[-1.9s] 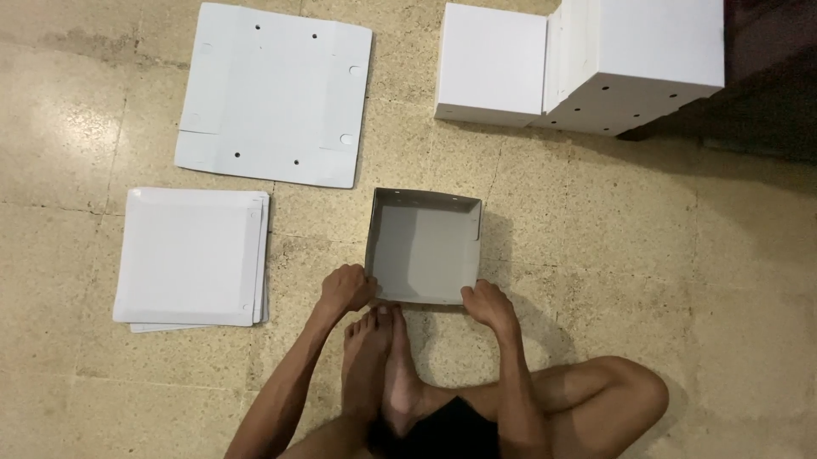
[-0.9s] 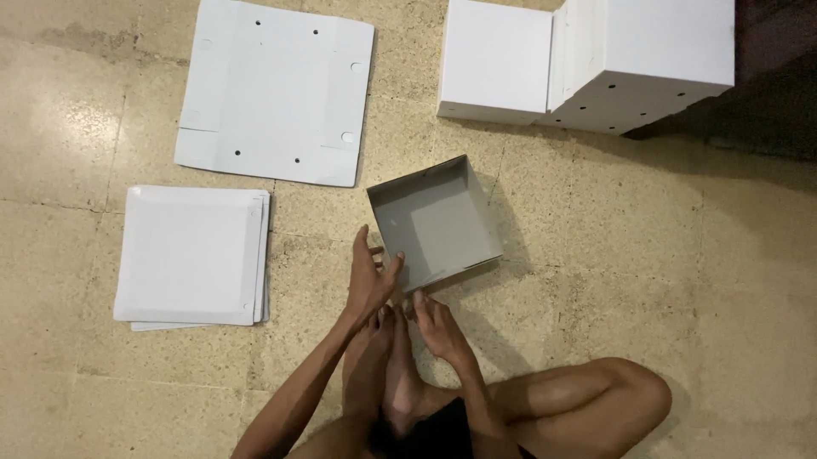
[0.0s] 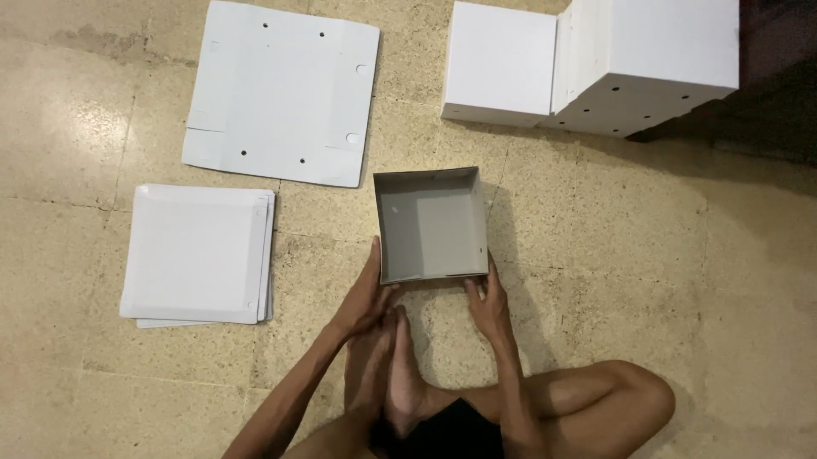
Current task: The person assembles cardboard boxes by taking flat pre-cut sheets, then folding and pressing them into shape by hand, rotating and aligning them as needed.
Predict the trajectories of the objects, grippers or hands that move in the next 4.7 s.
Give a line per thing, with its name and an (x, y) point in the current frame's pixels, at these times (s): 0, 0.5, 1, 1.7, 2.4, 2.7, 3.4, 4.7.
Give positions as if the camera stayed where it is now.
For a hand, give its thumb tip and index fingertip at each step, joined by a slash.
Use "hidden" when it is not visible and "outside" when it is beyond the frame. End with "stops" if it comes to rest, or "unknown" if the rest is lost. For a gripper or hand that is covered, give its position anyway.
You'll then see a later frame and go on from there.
open white cardboard box with gray interior: (431, 226) (429, 222) (429, 223) (430, 222) (431, 221) (433, 218) (411, 216) (427, 227)
left hand: (401, 286)/(376, 237) (393, 294)/(383, 242) (393, 289)/(385, 242) (386, 284)/(383, 246) (392, 291)/(380, 249) (382, 280)/(379, 243) (391, 257)/(348, 230) (386, 287)/(377, 245)
right hand: (466, 281)/(485, 252) (470, 274)/(478, 251) (471, 275)/(476, 251) (471, 275)/(474, 253) (473, 273)/(474, 253) (473, 279)/(475, 263) (413, 322)/(412, 299) (464, 274)/(465, 260)

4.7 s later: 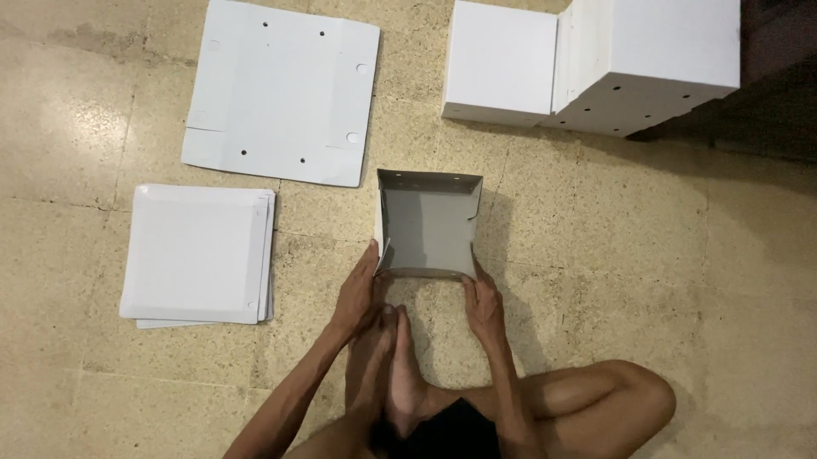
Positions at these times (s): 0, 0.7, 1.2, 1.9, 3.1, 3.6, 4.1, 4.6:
open white cardboard box with gray interior: (428, 226) (430, 219) (427, 215) (436, 230) (435, 231) (436, 230) (438, 223) (415, 213)
left hand: (386, 286)/(377, 243) (383, 271)/(348, 239) (401, 264)/(356, 238) (390, 266)/(377, 235) (384, 286)/(382, 247) (385, 284)/(383, 246) (387, 265)/(356, 232) (406, 270)/(376, 233)
right hand: (464, 273)/(466, 259) (466, 279)/(465, 276) (427, 316)/(445, 289) (460, 291)/(486, 264) (470, 287)/(477, 266) (469, 286)/(478, 266) (464, 288)/(476, 267) (413, 333)/(408, 303)

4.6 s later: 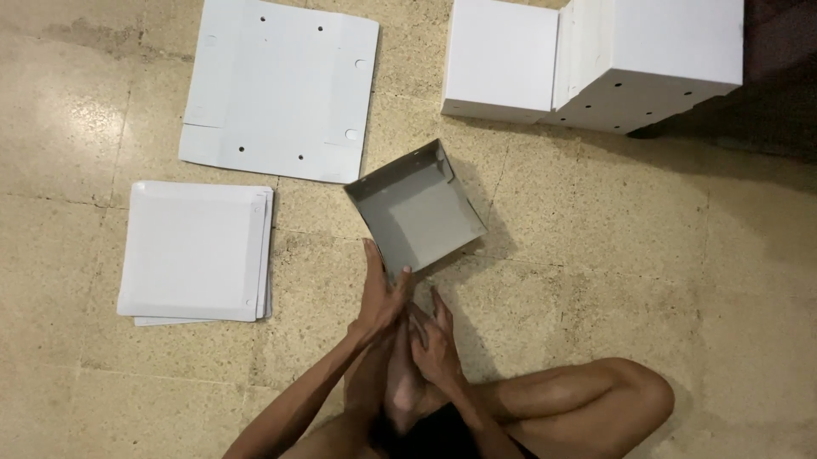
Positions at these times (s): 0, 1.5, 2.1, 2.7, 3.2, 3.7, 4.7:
open white cardboard box with gray interior: (416, 213) (443, 243) stops
left hand: (406, 270)/(377, 232) (389, 277)/(380, 274) (382, 279)/(375, 291) stops
right hand: (414, 333)/(408, 303) (476, 291)/(495, 287) (485, 291)/(489, 299) (481, 292)/(494, 290) (480, 292)/(495, 288) (480, 291)/(496, 292) (486, 293)/(490, 310)

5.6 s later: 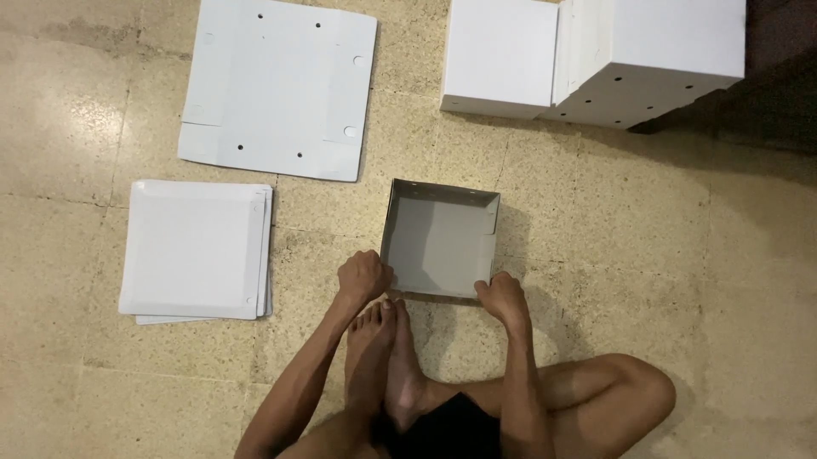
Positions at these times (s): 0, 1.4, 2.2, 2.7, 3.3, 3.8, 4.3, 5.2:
left hand: (375, 266)/(375, 278) (406, 200)/(391, 210) (400, 195)/(397, 206) (396, 192)/(399, 205) (396, 193)/(399, 205) (394, 194)/(397, 204) (393, 196)/(397, 201) (390, 201)/(393, 202)
right hand: (482, 286)/(489, 299) (494, 220)/(509, 220) (504, 210)/(495, 232) (502, 209)/(496, 226) (501, 211)/(498, 222) (498, 212)/(497, 223) stops

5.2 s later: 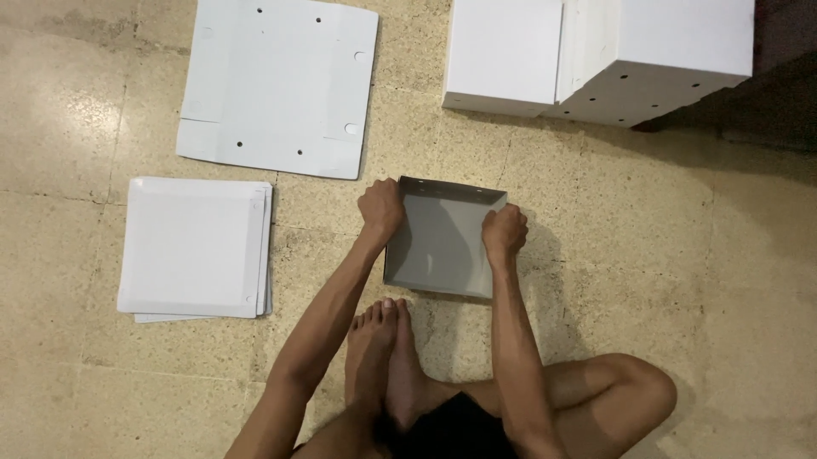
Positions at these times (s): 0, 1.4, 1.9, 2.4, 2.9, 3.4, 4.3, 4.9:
left hand: (388, 199)/(391, 200) (391, 199)/(392, 201) (389, 207)/(388, 205) (393, 223)/(389, 216) (402, 245)/(384, 233) (390, 289)/(376, 297) stops
right hand: (494, 215)/(497, 221) (497, 208)/(494, 220) (497, 213)/(494, 225) (497, 212)/(493, 225) (486, 217)/(508, 215) (488, 295)/(499, 308) (487, 300)/(492, 302) (482, 300)/(496, 295)

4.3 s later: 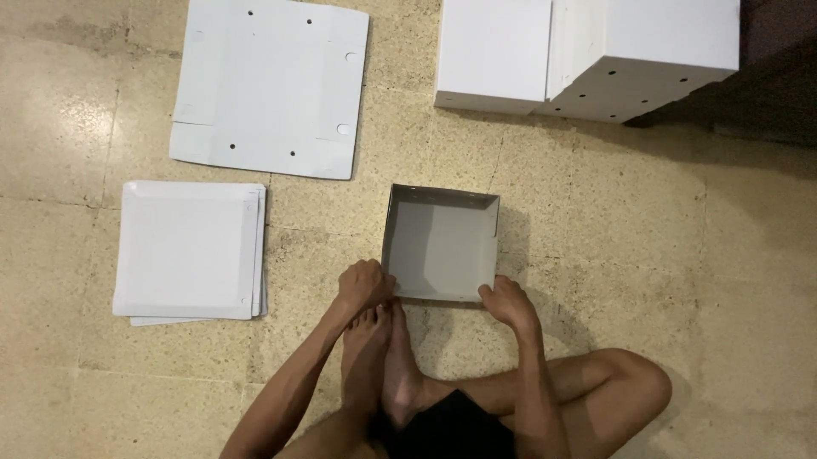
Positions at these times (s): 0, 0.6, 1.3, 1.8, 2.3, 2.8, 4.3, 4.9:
open white cardboard box with gray interior: (442, 246) (443, 245) (444, 246) (445, 242) (444, 242) (444, 243) (445, 247) (415, 217)
left hand: (387, 285)/(375, 287) (384, 283)/(375, 283) (400, 284)/(376, 289) (409, 203)/(391, 196) (396, 195)/(396, 206) (394, 195)/(395, 205) (392, 261)/(390, 233) (378, 227)/(337, 208)
right hand: (486, 290)/(491, 292) (481, 290)/(494, 286) (479, 286)/(497, 289) (492, 223)/(507, 223) (499, 207)/(491, 229) (496, 210)/(492, 226) (491, 274)/(489, 257) (430, 282)/(431, 275)

